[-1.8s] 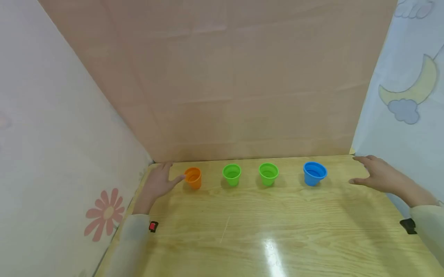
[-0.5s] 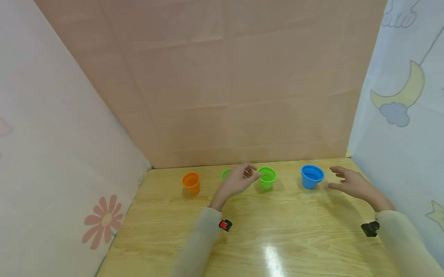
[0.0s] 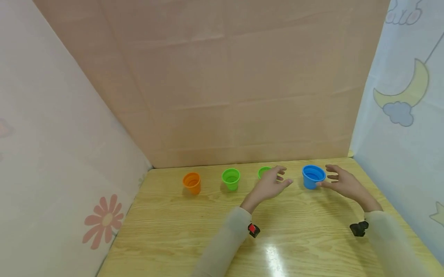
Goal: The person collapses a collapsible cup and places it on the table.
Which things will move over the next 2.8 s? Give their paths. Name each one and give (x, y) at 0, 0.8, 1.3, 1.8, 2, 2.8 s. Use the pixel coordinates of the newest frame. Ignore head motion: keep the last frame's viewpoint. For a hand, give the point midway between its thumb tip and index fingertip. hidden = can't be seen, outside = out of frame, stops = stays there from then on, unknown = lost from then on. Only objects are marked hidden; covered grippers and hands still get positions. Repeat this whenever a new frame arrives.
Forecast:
left hand: (296, 176) (313, 177) (315, 176) stops

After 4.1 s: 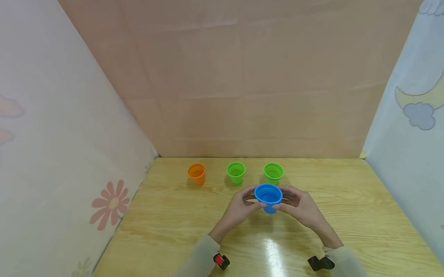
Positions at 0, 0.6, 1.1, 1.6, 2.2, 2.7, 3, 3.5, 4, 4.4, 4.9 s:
blue collapsible cup: (268, 197) (254, 196) (251, 196) (250, 196) (250, 202) stops
left hand: (269, 197) (253, 196) (250, 195) (249, 193) (248, 196) (247, 194) (247, 193) (247, 194) stops
right hand: (280, 199) (265, 197) (262, 196) (261, 194) (260, 194) (263, 195) (265, 195) (263, 196) (263, 200) stops

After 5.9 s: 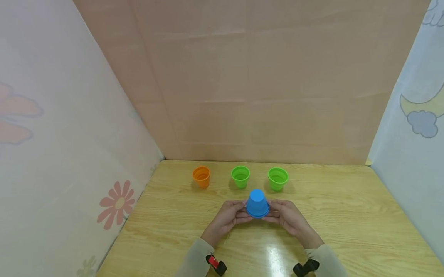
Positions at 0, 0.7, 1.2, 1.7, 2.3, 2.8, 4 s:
right hand: (269, 205) (267, 207) (270, 210) (272, 211) (271, 209) (271, 210) (265, 214)

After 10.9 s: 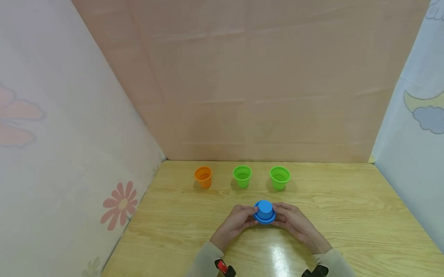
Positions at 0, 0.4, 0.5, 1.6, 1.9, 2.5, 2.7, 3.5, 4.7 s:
right hand: (274, 208) (274, 208) (274, 209) (275, 216) (275, 216) (274, 220) (272, 218) (272, 214) (274, 214)

